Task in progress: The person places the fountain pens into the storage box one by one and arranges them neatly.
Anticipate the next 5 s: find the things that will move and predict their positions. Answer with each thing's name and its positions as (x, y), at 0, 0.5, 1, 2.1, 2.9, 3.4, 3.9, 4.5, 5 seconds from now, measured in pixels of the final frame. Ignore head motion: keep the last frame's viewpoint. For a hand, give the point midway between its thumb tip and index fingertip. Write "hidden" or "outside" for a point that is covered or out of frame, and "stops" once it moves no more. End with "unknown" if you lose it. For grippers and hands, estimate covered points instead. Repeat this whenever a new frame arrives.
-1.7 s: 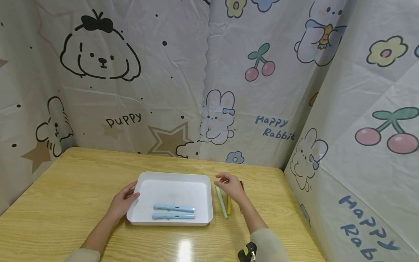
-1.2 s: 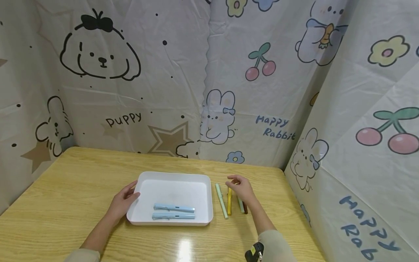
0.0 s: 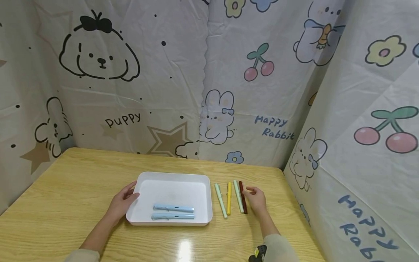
dark red fountain pen: (243, 197) (243, 197) (243, 195) (245, 194) (242, 191) (234, 190) (229, 189) (223, 189) (218, 190)
right hand: (244, 188) (241, 190) (241, 190) (244, 190) (239, 188) (233, 187) (228, 186) (223, 187) (218, 188)

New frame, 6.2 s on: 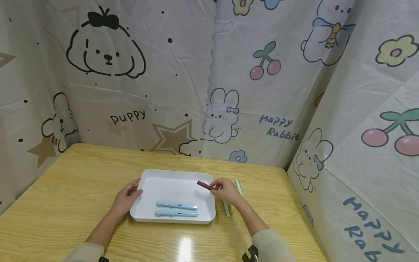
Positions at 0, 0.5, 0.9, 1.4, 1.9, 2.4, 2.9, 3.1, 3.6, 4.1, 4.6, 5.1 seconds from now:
dark red fountain pen: (214, 189) (208, 190) (203, 191) (196, 191) (190, 193) (186, 195) (182, 196) (180, 196) stops
right hand: (210, 187) (204, 188) (199, 189) (192, 190) (187, 191) (183, 194) (179, 195) (178, 195) stops

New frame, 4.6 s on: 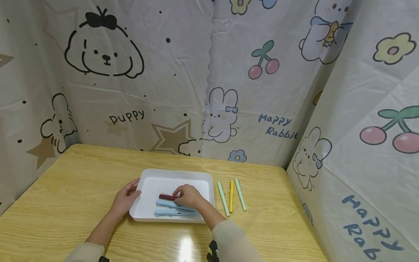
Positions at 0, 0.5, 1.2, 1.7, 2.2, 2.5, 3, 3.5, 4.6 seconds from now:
right hand: (175, 197) (175, 196) (179, 189) (187, 184) (199, 180) (205, 179) (217, 180) (229, 181) (239, 187)

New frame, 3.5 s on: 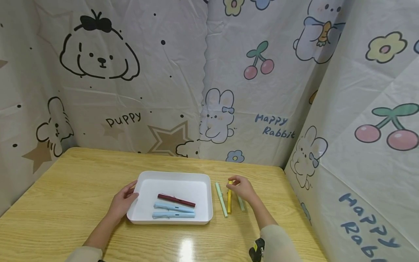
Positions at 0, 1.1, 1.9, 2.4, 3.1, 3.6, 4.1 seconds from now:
light green fountain pen: (241, 202) (237, 195) (238, 193) (240, 192) (237, 190) (233, 189) (228, 187)
right hand: (227, 181) (237, 188) (236, 188) (239, 188) (236, 186) (232, 184) (228, 183)

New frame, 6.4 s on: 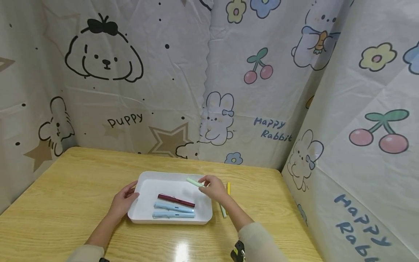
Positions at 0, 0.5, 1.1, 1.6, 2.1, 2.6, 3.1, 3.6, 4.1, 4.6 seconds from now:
light green fountain pen: (204, 187) (199, 189) (194, 189) (188, 191) (185, 192) (182, 192) stops
right hand: (199, 184) (195, 186) (190, 187) (185, 188) (181, 189) (178, 190) stops

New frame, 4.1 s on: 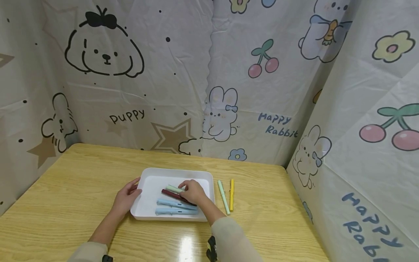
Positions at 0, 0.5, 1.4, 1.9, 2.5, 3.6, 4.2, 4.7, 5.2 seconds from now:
right hand: (181, 189) (179, 189) (181, 182) (186, 179) (197, 174) (218, 174) (227, 180) (232, 184) (231, 184)

